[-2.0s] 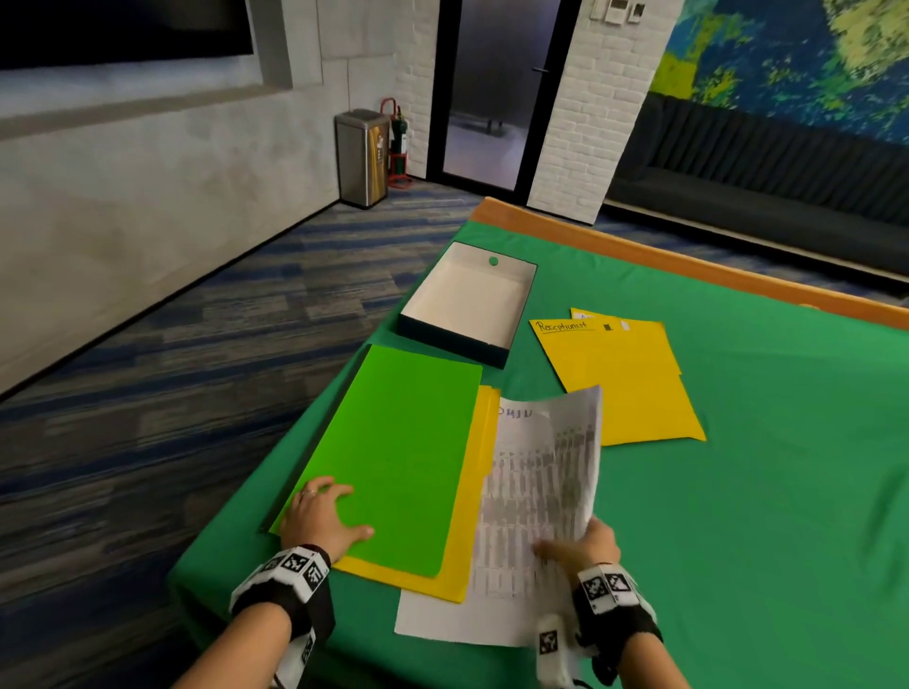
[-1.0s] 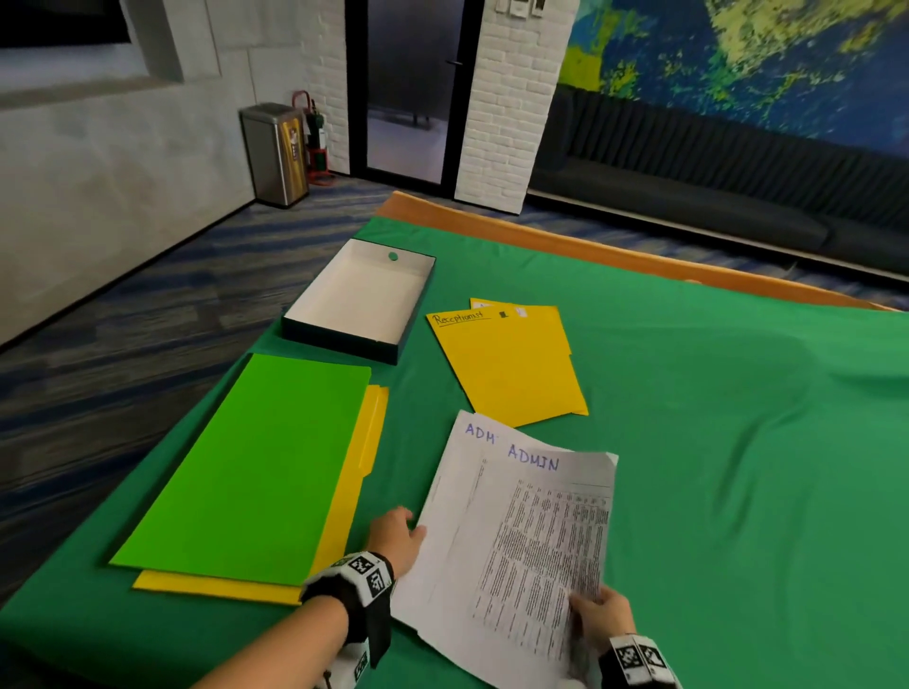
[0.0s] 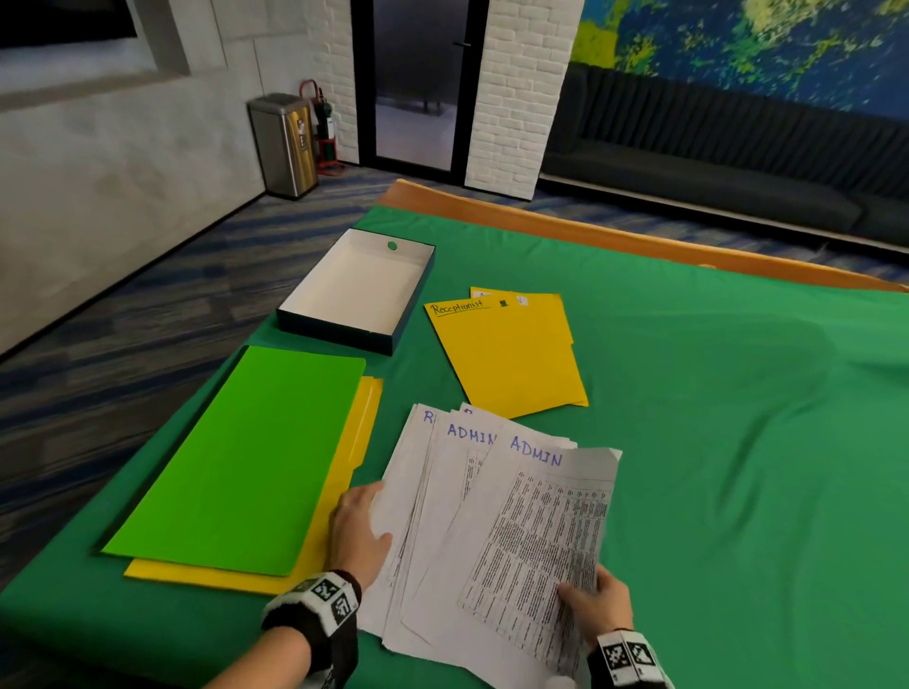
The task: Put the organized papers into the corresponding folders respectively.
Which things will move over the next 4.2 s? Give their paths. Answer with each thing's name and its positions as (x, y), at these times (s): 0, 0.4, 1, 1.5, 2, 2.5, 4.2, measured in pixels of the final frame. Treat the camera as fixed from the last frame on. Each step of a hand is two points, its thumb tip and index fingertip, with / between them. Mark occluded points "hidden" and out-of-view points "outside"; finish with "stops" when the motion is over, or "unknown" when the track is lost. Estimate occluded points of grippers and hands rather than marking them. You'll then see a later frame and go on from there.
papers marked ADMIN: (514, 551) (515, 558) (522, 566) (541, 578) (532, 577) (551, 531) hidden
left hand: (387, 530)/(382, 487) (441, 543)/(433, 523) (460, 551)/(434, 534) (452, 575)/(459, 547) (476, 577)/(452, 511) (484, 564)/(470, 514) unknown
right hand: (554, 592)/(564, 570) (556, 598)/(572, 578) (576, 604)/(601, 591) (599, 636)/(608, 617) (567, 628)/(578, 600) (582, 572)/(593, 544) unknown

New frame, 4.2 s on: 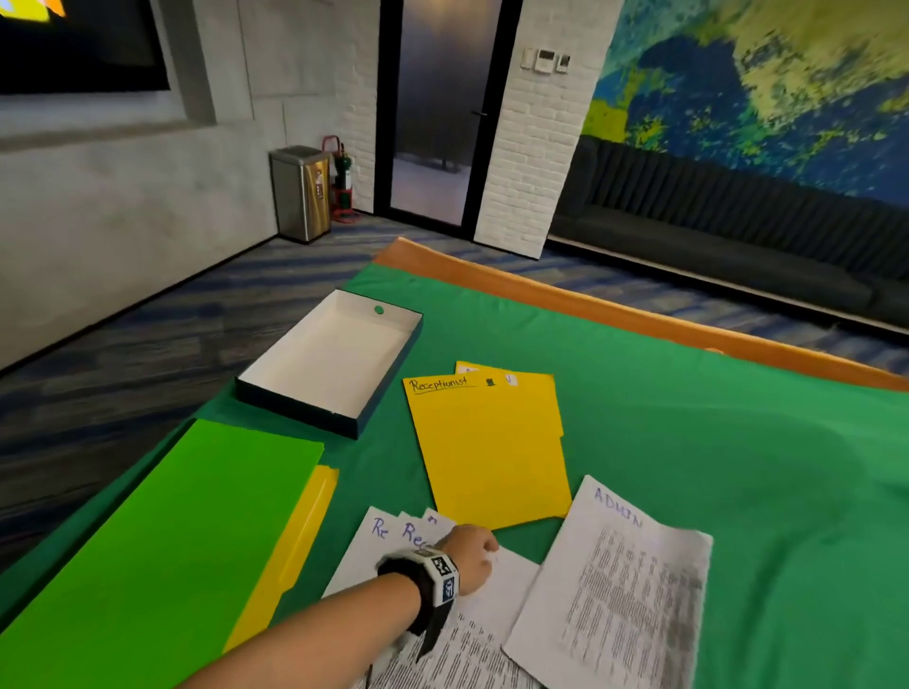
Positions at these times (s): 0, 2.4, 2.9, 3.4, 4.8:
yellow folder labeled ADMIN: (514, 378) hidden hidden hidden outside

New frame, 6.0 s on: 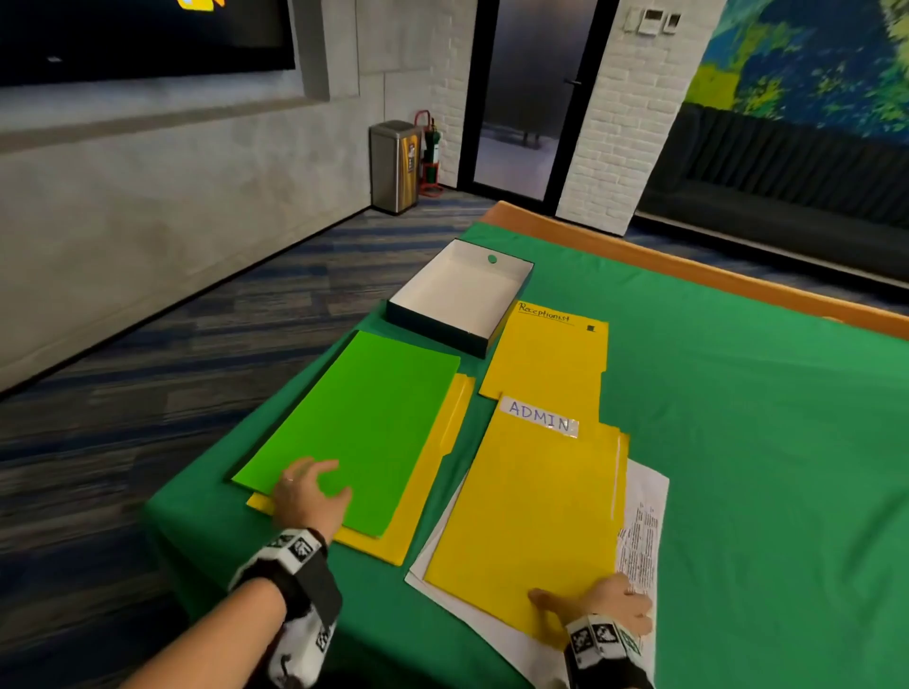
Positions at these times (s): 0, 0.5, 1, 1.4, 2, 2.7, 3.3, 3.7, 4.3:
papers marked Receptionist: (639, 540) (639, 540) (639, 540) (639, 540) (639, 540) (639, 540) (585, 501) (607, 449) (657, 316)
yellow folder labeled ADMIN: (533, 511) (539, 510) (527, 504) (475, 466) (446, 420) stops
green folder stacked with yellow folder: (358, 426) (366, 438) (386, 439) (365, 371) (359, 428) (334, 449) stops
left hand: (352, 489)/(339, 465) (318, 514)/(251, 477) (317, 483)/(261, 465) (280, 377)/(265, 368) (275, 439)/(263, 433) (463, 527)/(462, 497) (498, 540)/(460, 475) (516, 486)/(465, 449) (567, 384)/(549, 361)
right hand: (527, 593)/(612, 595) (510, 601)/(590, 581) (567, 584)/(598, 558) (512, 535)/(540, 502) (455, 520)/(467, 504) (563, 568)/(660, 594) (563, 522)/(601, 557) (596, 518)/(603, 514) (651, 424)/(663, 415)

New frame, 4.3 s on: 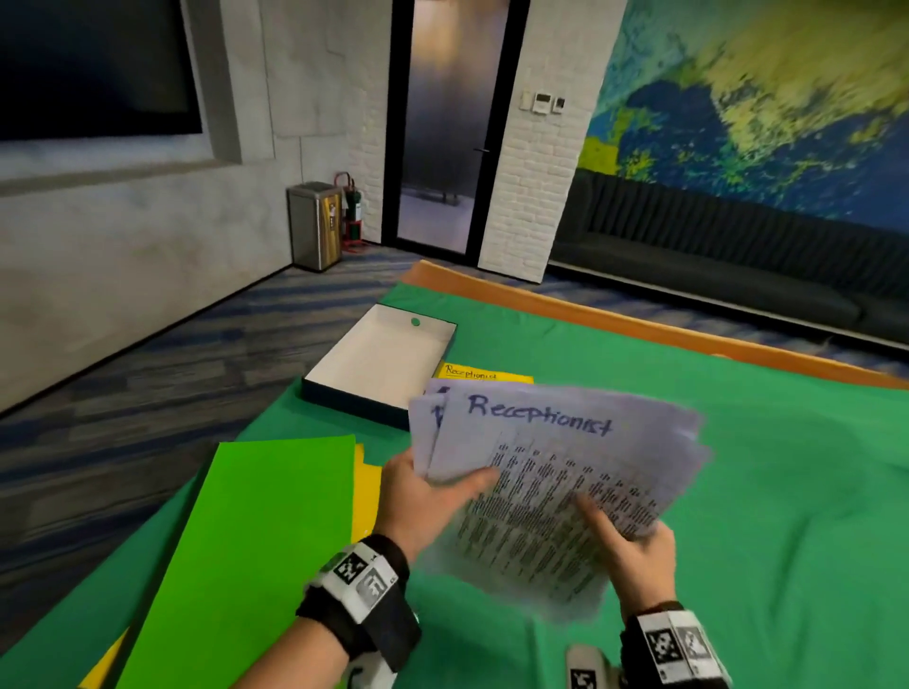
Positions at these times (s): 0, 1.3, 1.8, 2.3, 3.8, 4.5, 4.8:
papers marked Receptionist: (547, 490) (594, 438) (626, 415) (631, 447) hidden hidden hidden
yellow folder labeled ADMIN: (368, 494) (368, 494) (368, 494) (368, 494) (368, 494) (522, 482) hidden
yellow folder labeled Receptionist: (483, 375) (483, 375) (494, 380) (511, 443) (461, 560) (461, 560) (482, 651)
green folder stacked with yellow folder: (249, 561) (249, 561) (249, 561) (249, 561) (277, 559) (437, 516) (505, 531)
left hand: (489, 477)/(469, 454) (485, 488)/(479, 458) (483, 457)/(479, 469) (468, 489)/(458, 496) (231, 633)/(134, 619) (375, 595)/(326, 558) (453, 595)/(403, 567)
right hand: (578, 507)/(588, 496) (618, 550)/(616, 567) (642, 522)/(635, 539) (645, 538)/(646, 551) (361, 623)/(365, 626) (494, 602)/(513, 580) (555, 601)/(579, 592)

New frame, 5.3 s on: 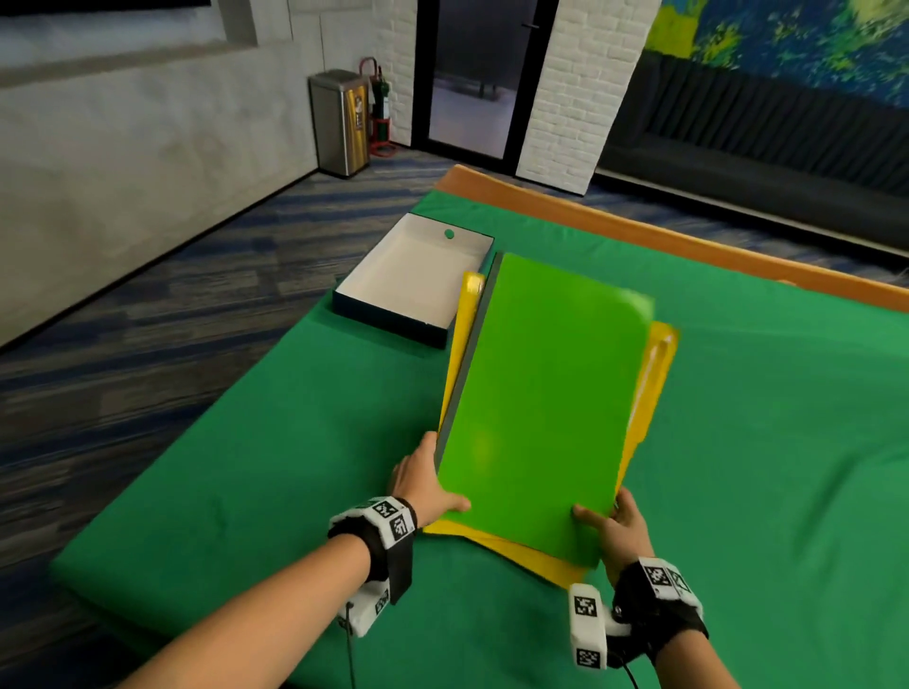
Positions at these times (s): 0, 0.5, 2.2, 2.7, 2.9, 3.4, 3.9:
green folder stacked with yellow folder: (547, 405) (583, 331) (416, 252) (423, 254) (421, 263) (410, 258) (404, 254)
left hand: (474, 500)/(427, 431) (517, 368)/(459, 324) (227, 452)/(186, 434) unknown
right hand: (574, 514)/(587, 485) (639, 400)/(640, 388) (436, 306)/(450, 309) (427, 285)/(451, 296) (431, 299)/(462, 312) (360, 308)/(376, 313) (383, 309)/(399, 289)

